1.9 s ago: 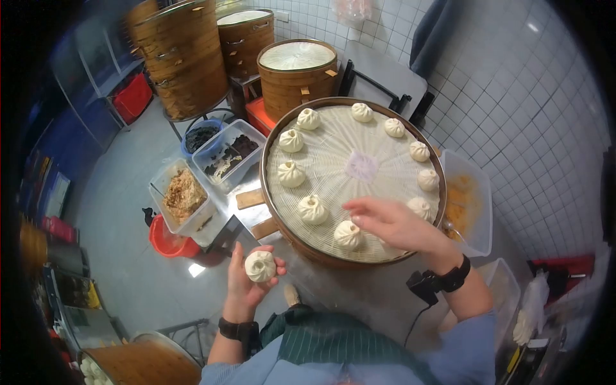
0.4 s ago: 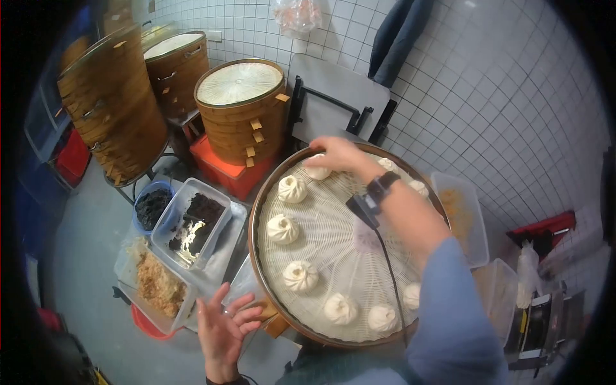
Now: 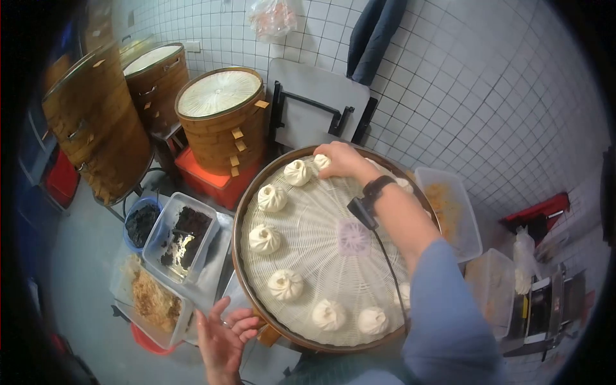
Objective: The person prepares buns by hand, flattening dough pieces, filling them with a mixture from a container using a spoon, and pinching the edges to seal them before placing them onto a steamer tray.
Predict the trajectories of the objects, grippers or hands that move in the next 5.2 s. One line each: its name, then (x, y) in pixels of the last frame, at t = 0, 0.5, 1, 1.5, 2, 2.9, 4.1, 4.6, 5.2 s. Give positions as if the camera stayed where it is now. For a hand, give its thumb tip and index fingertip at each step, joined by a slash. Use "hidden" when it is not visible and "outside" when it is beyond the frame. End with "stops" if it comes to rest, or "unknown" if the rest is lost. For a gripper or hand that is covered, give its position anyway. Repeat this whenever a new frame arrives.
pleated white bun: (322, 162) (332, 162) (338, 160) stops
left hand: (193, 311)/(224, 300) (192, 316)/(222, 305) (193, 319)/(221, 309) (189, 324)/(218, 314) (194, 333)/(223, 324) (201, 356)/(227, 346) (474, 353)/(469, 354) (499, 342)/(494, 344) (523, 315)/(518, 318)
right hand: (322, 178)/(319, 155) (321, 165)/(324, 143) (301, 182)/(296, 166) (302, 170)/(302, 158) (268, 254)/(250, 240) (317, 176)/(305, 152) (495, 366)/(491, 366) (521, 321)/(517, 319) (524, 284)/(522, 287)

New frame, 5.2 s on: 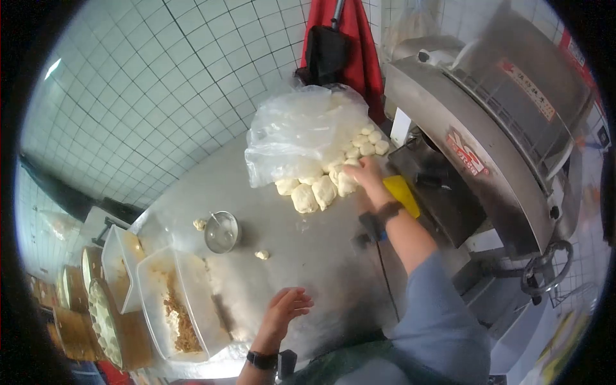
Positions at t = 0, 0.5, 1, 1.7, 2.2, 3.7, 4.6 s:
white dough piece / bun: (348, 179) (352, 202) (297, 298) (295, 297) (264, 350) (189, 345) (176, 332)
left hand: (293, 291)/(302, 292) (316, 257)/(319, 248) (280, 303)/(280, 301) (270, 305)/(276, 307) (219, 354)/(243, 348) (148, 354)/(156, 347) (153, 349)/(145, 342)
right hand: (346, 167)/(359, 166) (356, 195)/(356, 179) (292, 297)/(288, 281) (304, 322)/(291, 311) (227, 370)/(226, 363) (188, 339)/(196, 340) (196, 331)/(201, 330)

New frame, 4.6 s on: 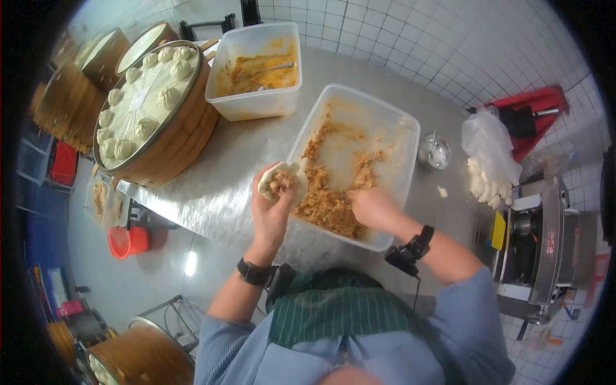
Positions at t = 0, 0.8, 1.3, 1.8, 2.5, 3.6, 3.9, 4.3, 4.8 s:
white dough piece / bun: (282, 182) (273, 193) (272, 192) (307, 187) (296, 208) (317, 258) (297, 260) (230, 266) (158, 272)
metal spoon: (349, 195) (349, 196) (343, 219) (343, 199) hidden hidden hidden (353, 212) (353, 212)
left hand: (293, 188)/(279, 167) (257, 183)/(266, 172) (255, 184)/(265, 172) (324, 192)/(314, 173) (296, 203)/(299, 182) (329, 260)/(337, 237) (299, 253)/(303, 234) (221, 264)/(237, 249) (152, 269)/(167, 257)
right hand: (360, 206)/(361, 208) (362, 203)/(366, 209) (347, 220)/(350, 224) (362, 208)/(355, 209) (338, 203)/(347, 201) (328, 246)/(326, 236) (316, 252)/(314, 237) (244, 265)/(244, 253) (157, 267)/(157, 256)

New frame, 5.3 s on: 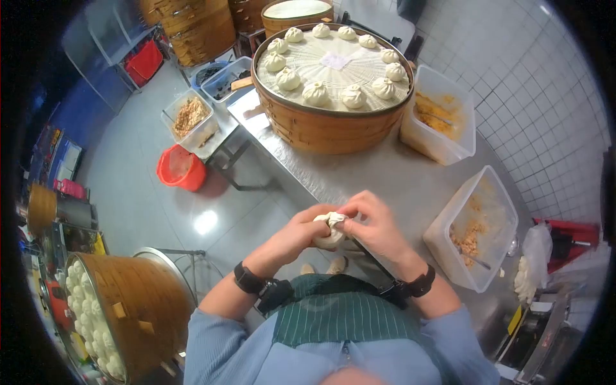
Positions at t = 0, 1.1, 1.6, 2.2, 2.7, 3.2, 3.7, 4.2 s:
white dough piece / bun: (329, 231) (344, 212) (353, 213) (373, 197) (344, 142) (311, 57) (333, 37) (334, 43)
left hand: (331, 224)/(343, 212) (351, 195)/(359, 196) (355, 163)/(359, 205) (373, 152)/(380, 196) (356, 101)/(365, 141) (302, 31)/(328, 53) (261, 29)/(280, 40) (275, 31)/(299, 45)
right hand: (341, 224)/(342, 213) (356, 205)/(355, 197) (370, 199)/(368, 192) (393, 190)/(393, 184) (364, 133)/(363, 129) (310, 51)/(310, 30) (327, 37)/(331, 32) (415, 48)/(422, 46)

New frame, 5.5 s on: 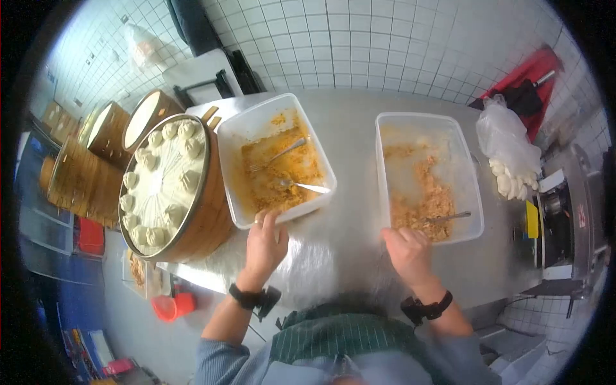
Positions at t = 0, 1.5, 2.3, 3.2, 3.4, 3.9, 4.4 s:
white dough piece: hidden (514, 191) (523, 221) (500, 248) (492, 249) (490, 245) (420, 276)
white dough piece: hidden (516, 189) (516, 189) (502, 189) (512, 196) (483, 226) (483, 226)
clear plastic tub of orange filling: (276, 162) (287, 203) stops
left hand: (280, 229)/(275, 213) (455, 281)/(461, 277) (505, 240)/(497, 230) (498, 257)/(505, 239) (489, 255)/(495, 242) (491, 255)/(487, 240) (409, 282)/(402, 273)
right hand: (387, 240)/(384, 233) (514, 181)/(514, 182) (531, 214)/(526, 209) (508, 183)/(511, 184) (520, 191)/(518, 189) (492, 248)/(488, 234) (432, 277)/(430, 264)

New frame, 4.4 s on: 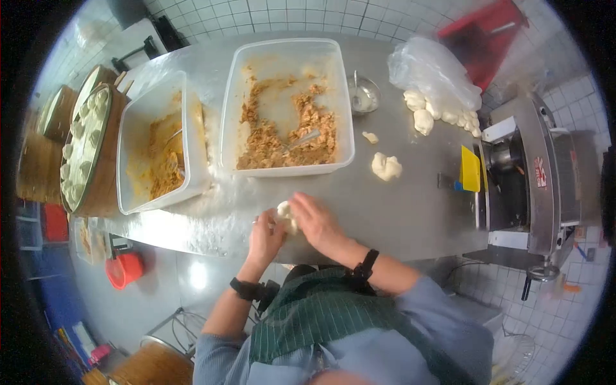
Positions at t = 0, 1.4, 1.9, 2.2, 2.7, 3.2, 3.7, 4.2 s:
white dough piece: (288, 218) (216, 247) (125, 233) (102, 195) (107, 175) (107, 175) (125, 168) (128, 171)
metal spoon: hidden (161, 183) (164, 171) (174, 167) (156, 171) (145, 191) (124, 168) (133, 155)
left hand: (280, 224)/(274, 214) (188, 227)/(216, 221) (115, 226)/(125, 216) (95, 190)/(105, 177) (105, 174)/(109, 162) (106, 174)/(109, 163) (125, 165)/(130, 159) (130, 173)/(128, 161)
right hand: (297, 219)/(292, 202) (218, 231)/(220, 225) (179, 173)/(185, 172) (186, 168)/(191, 170) (162, 170)/(168, 171) (150, 188)/(157, 191) (127, 167)/(137, 170) (138, 154)/(143, 155)

